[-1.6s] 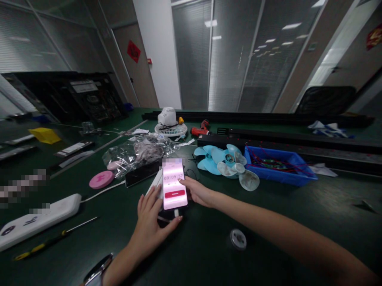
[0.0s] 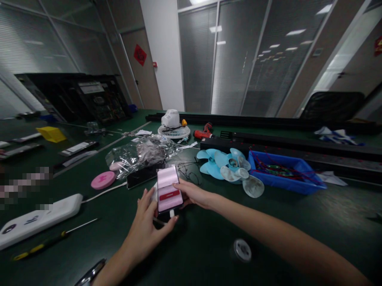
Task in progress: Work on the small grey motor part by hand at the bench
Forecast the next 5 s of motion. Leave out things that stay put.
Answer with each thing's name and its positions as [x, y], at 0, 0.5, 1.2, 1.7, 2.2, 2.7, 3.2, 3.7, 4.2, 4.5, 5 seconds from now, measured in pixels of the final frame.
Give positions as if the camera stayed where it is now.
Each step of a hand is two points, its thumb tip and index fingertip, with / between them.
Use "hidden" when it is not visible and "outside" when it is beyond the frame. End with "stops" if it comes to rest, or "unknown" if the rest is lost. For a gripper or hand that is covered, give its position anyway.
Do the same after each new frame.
left hand: [172, 217]/[166, 198] [170, 222]/[157, 221] [170, 219]/[166, 201] [163, 208]/[148, 201] [169, 218]/[154, 203] stops
right hand: [172, 185]/[167, 183] [174, 185]/[172, 180] [173, 191]/[175, 179] [175, 187]/[174, 175] [178, 181]/[174, 176] [177, 181]/[173, 175] [177, 180]/[175, 171] [178, 180]/[175, 172] [178, 181]/[174, 177] [177, 181]/[173, 179] [180, 178]/[175, 180]

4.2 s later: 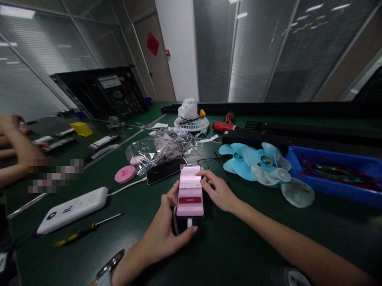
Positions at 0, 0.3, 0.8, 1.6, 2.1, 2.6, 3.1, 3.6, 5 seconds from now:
right hand: [201, 182]/[196, 176] [201, 182]/[195, 179] [204, 179]/[197, 181] [205, 181]/[199, 185] [207, 177]/[201, 180] stops

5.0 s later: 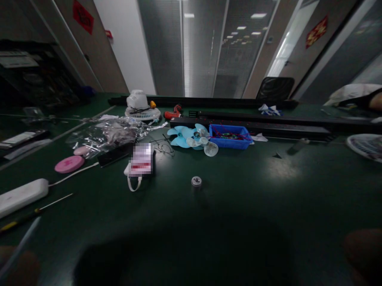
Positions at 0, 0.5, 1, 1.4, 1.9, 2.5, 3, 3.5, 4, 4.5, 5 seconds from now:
small grey cylindrical motor: [196, 183] [196, 183] [196, 183] [197, 181] [221, 177] stops

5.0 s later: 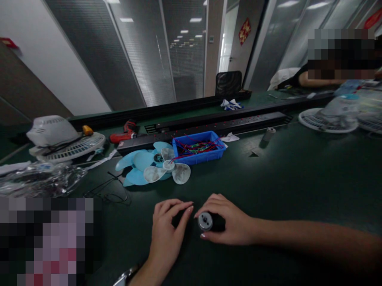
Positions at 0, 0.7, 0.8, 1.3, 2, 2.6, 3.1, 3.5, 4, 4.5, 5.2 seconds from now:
small grey cylindrical motor: [205, 222] [206, 221] [206, 223] [207, 222] [204, 222] [205, 222] [197, 216] [197, 215] stops
left hand: [190, 211]/[192, 204] [197, 217]/[202, 214] [203, 222]/[208, 218] [202, 223]/[210, 213] [208, 234]/[197, 202] [209, 232]/[200, 206] [200, 223]/[193, 203] [201, 222]/[195, 203] [207, 229]/[203, 210] [207, 229]/[204, 210] [204, 225]/[200, 208]
right hand: [204, 241]/[196, 218] [206, 240]/[204, 217] [206, 240]/[205, 217] [211, 233]/[204, 203] [215, 229]/[203, 213] [206, 222]/[208, 219] [218, 212]/[224, 209] [215, 214]/[218, 206] [207, 217]/[211, 215] [205, 222]/[211, 211] [220, 207]/[228, 202]

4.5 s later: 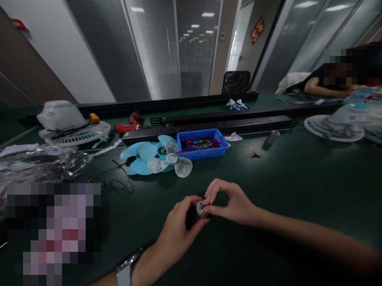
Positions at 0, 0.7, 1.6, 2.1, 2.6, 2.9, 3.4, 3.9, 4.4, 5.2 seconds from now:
right hand: [205, 212]/[211, 204] [219, 201]/[227, 197] [203, 213]/[218, 214] [204, 210]/[218, 214] [204, 212]/[217, 214] [203, 211]/[216, 210] [219, 202]/[235, 204] [224, 210]/[235, 213] [223, 206]/[237, 210] [206, 212]/[217, 221]

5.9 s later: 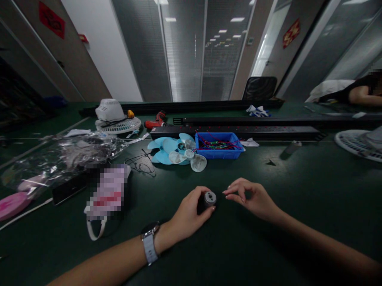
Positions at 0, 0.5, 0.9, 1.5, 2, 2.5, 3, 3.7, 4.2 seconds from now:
right hand: [228, 198]/[242, 204] [228, 205]/[238, 208] [228, 192]/[240, 201] [213, 200]/[225, 207] [210, 199]/[225, 204] [233, 200]/[247, 204] [230, 202]/[244, 207] [211, 200]/[227, 207] [211, 200]/[226, 205]

